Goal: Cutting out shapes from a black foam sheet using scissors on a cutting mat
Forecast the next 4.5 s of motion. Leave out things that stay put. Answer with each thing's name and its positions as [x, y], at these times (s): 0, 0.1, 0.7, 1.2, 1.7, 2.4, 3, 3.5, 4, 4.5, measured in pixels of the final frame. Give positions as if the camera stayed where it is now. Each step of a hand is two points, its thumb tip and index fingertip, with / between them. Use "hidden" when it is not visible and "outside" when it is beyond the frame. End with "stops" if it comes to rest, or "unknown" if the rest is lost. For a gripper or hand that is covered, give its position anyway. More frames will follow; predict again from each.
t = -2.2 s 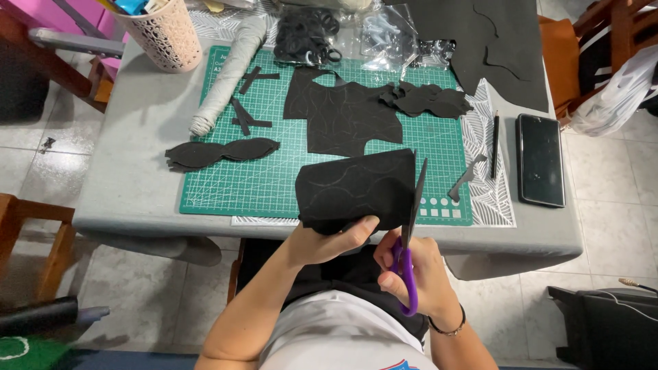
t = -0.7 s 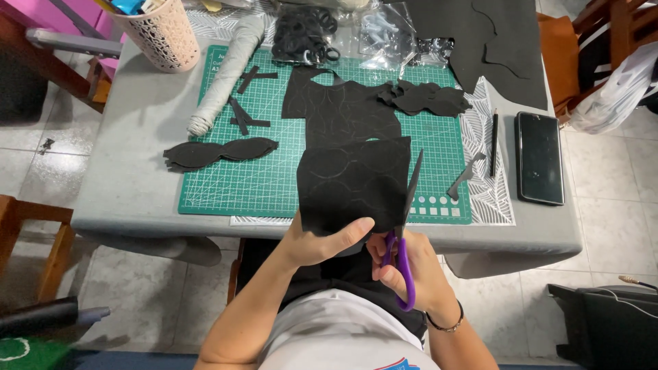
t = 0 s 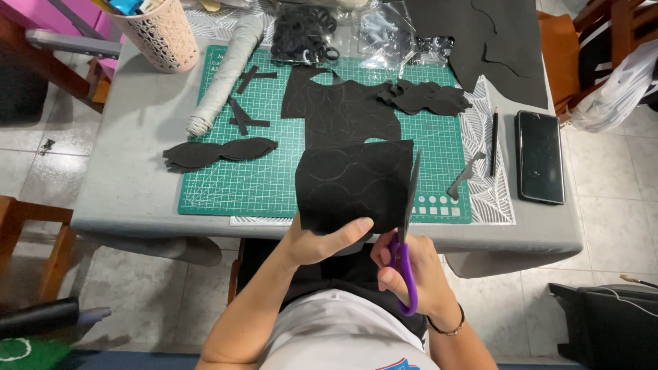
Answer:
purple-handled scissors: [402, 241] [403, 240] [417, 229] [408, 228] [382, 227] [383, 227] [383, 233] [386, 236] stops
black foam sheet with traced outlines: [354, 187] [356, 187] [402, 142] [388, 146] [383, 167] [386, 167] [383, 171] stops
left hand: [367, 220]/[371, 204] [368, 220]/[372, 202] [384, 153]/[380, 156] [371, 168]/[370, 170] [374, 179]/[374, 181] [378, 182]/[376, 185] [378, 194]/[368, 200] [379, 204]/[370, 213] [381, 202]/[369, 208] [384, 207]/[370, 220]
right hand: [379, 270]/[388, 265] [378, 270]/[388, 266] [390, 253]/[399, 261] [385, 255]/[393, 256] [366, 261]/[373, 251] [363, 259]/[375, 253] [368, 264]/[367, 259] [372, 268]/[367, 261] [376, 270]/[377, 262] [375, 268]/[369, 263]

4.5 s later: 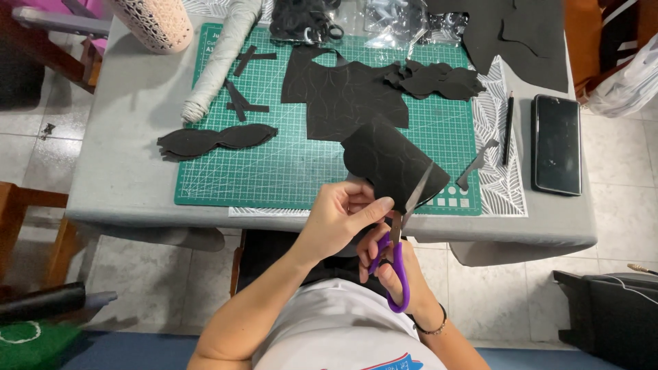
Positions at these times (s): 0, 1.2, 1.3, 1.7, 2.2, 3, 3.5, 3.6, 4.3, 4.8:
purple-handled scissors: [396, 235] [395, 236] [395, 235] [393, 240] [388, 236] [392, 243] [394, 246] [394, 246] [391, 248] [390, 252]
black foam sheet with traced outlines: [393, 168] [391, 172] [391, 171] [388, 175] [388, 175] [385, 183] [391, 182] [390, 180] [388, 187] [389, 191]
left hand: [391, 202]/[375, 215] [385, 205]/[373, 216] [384, 205]/[376, 215] [377, 205]/[371, 211] [377, 197]/[357, 215] [372, 199]/[361, 213] [372, 188]/[371, 192] [371, 186]/[372, 193] [369, 193]/[365, 202] [366, 195]/[357, 205]
right hand: [381, 269]/[374, 260] [383, 271]/[379, 263] [383, 271]/[380, 264] [378, 273]/[379, 270] [378, 275]/[371, 261] [383, 283]/[386, 275] [382, 291]/[384, 277] [383, 291]/[383, 276] [380, 295]/[381, 276] [381, 302]/[385, 283]

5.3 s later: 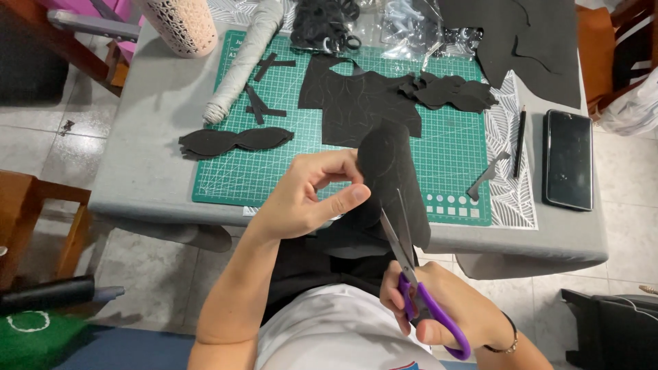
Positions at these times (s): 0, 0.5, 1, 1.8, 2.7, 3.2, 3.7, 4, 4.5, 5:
purple-handled scissors: [410, 277] [404, 256] [400, 253] [411, 276] [401, 250] [403, 251] [408, 253] stops
black foam sheet with traced outlines: [389, 187] [407, 196] [406, 196] [387, 189] [408, 200] [406, 200] [407, 200] [407, 204] stops
left hand: [368, 190]/[356, 196] [386, 210]/[368, 209] [384, 208]/[367, 210] [367, 170]/[355, 179] [386, 185]/[359, 199] [386, 188]/[359, 202] [387, 197]/[361, 208] [386, 200]/[362, 210] [387, 205]/[363, 213] [388, 212]/[369, 219]
right hand: [425, 333]/[407, 309] [411, 310]/[395, 291] [410, 313]/[383, 289] [433, 336]/[403, 315] [402, 301]/[385, 285] [404, 304]/[395, 288] [410, 308]/[404, 291] [411, 310]/[408, 291] [413, 314]/[412, 294] [418, 313]/[411, 290]

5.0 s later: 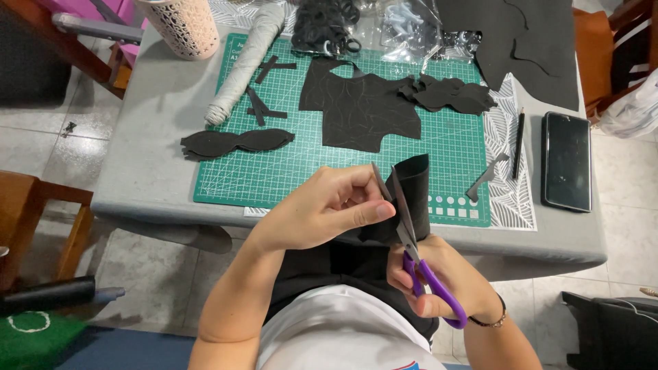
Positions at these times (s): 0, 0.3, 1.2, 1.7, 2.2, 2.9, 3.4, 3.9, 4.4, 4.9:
purple-handled scissors: [412, 253] [415, 253] [400, 250] [394, 248] [392, 248] [398, 249] [400, 249] [405, 249] [413, 256] [417, 258]
black foam sheet with traced outlines: [406, 203] [406, 204] [405, 199] [403, 204] [402, 207] [412, 215] [414, 215] [429, 212] [439, 217] [439, 216]
left hand: [389, 209]/[370, 216] [389, 209]/[376, 214] [391, 207]/[387, 211] [390, 211]/[382, 218] [389, 214]/[382, 217] [390, 193]/[381, 206] [391, 194]/[383, 206] [395, 201]/[383, 214] [405, 213]/[388, 222] [405, 219]/[384, 229]
right hand: [418, 308]/[412, 287] [416, 306]/[414, 289] [393, 291]/[389, 279] [382, 283]/[376, 273] [377, 284]/[375, 274] [385, 288]/[381, 273] [385, 288]/[384, 274] [401, 291]/[386, 280] [414, 294]/[381, 284] [421, 294]/[387, 289]

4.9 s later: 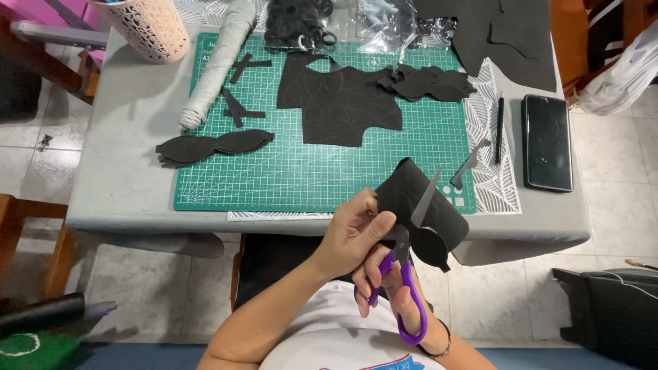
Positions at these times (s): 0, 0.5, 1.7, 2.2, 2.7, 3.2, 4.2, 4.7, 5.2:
purple-handled scissors: [402, 253] [400, 255] [401, 258] [399, 255] [401, 255] [399, 309] [393, 246] [388, 246] [386, 245]
black foam sheet with traced outlines: [422, 210] [419, 212] [412, 221] [407, 224] [406, 230] [377, 206] [382, 214] [390, 219] [392, 220]
left hand: [388, 215]/[368, 226] [382, 208]/[367, 222] [381, 210]/[359, 221] [379, 213]/[356, 224] [378, 213]/[351, 222] [344, 177]/[322, 192] [361, 199]/[348, 211] [366, 211]/[361, 221] [370, 214]/[363, 223]
right hand: [406, 290]/[375, 285] [401, 291]/[379, 289] [395, 296]/[386, 290] [397, 291]/[385, 283] [394, 298]/[392, 292] [418, 359]/[405, 351] [400, 288]/[386, 288] [389, 293]/[366, 280] [383, 290]/[363, 278]

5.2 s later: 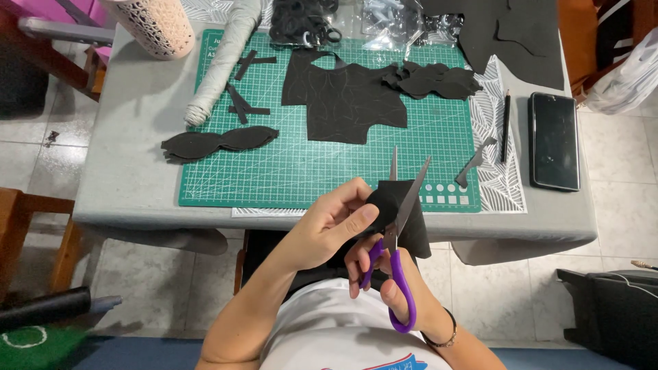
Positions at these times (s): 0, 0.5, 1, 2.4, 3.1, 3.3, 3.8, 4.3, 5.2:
purple-handled scissors: [391, 242] [393, 246] [398, 248] [408, 260] [398, 249] [400, 250] [402, 252] [405, 251] [410, 250]
black foam sheet with traced outlines: [397, 217] [397, 218] [399, 220] [392, 211] [391, 214] [393, 215] [389, 220] [388, 224] [386, 231]
left hand: [374, 211]/[367, 219] [370, 206]/[362, 218] [373, 212]/[358, 223] [378, 190]/[375, 201] [379, 195]/[373, 207] [379, 195]/[374, 209] [376, 201]/[374, 213] [378, 204]/[372, 216] [383, 212]/[374, 223]
right hand: [388, 286]/[367, 274] [390, 291]/[378, 280] [398, 297]/[389, 284] [409, 309]/[395, 300] [397, 292]/[383, 286] [397, 295]/[385, 287] [404, 304]/[393, 292] [411, 304]/[398, 288] [411, 302]/[408, 286]

